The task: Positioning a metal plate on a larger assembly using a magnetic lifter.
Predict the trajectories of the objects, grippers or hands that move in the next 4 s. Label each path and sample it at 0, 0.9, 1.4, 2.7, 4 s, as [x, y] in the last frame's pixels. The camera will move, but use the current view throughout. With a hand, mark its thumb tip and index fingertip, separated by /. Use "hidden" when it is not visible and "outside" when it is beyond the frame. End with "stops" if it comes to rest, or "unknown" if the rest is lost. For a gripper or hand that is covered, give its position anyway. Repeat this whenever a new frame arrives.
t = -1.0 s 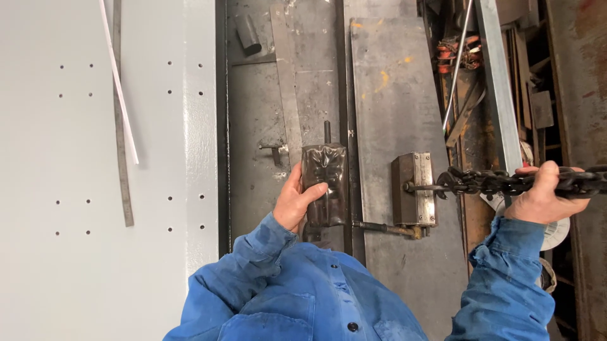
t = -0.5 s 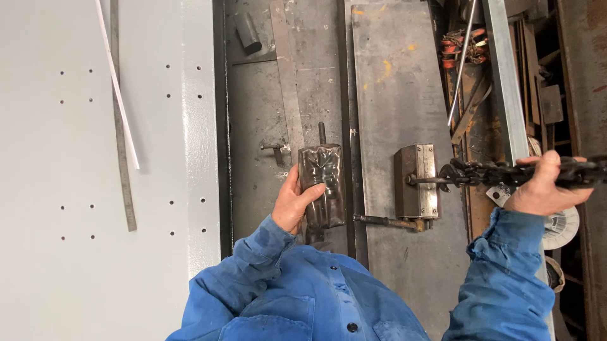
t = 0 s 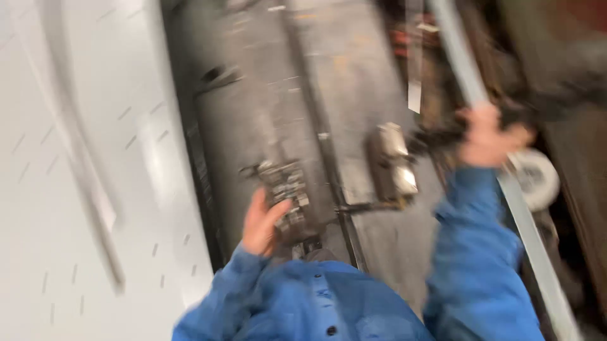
plastic-wrapped crane remote control: [288, 200] [305, 235] [338, 245] [334, 226] [332, 222]
black hoist chain with hook: [503, 118] [464, 64] [568, 148] [520, 151] [534, 85]
magnetic lifter with lever: [391, 165] [459, 203] [447, 191] [421, 183] [419, 159]
long steel plate with yellow marks: [375, 156] [462, 236] [433, 182] [406, 183] [402, 163]
left hand: [287, 203]/[280, 181] [303, 237]/[304, 216] [336, 243]/[333, 218] [333, 227]/[326, 199] [332, 221]/[325, 195]
right hand: [487, 107]/[501, 107] [430, 97]/[478, 77] [545, 135]/[580, 126] [536, 135]/[554, 132] [504, 84]/[535, 69]

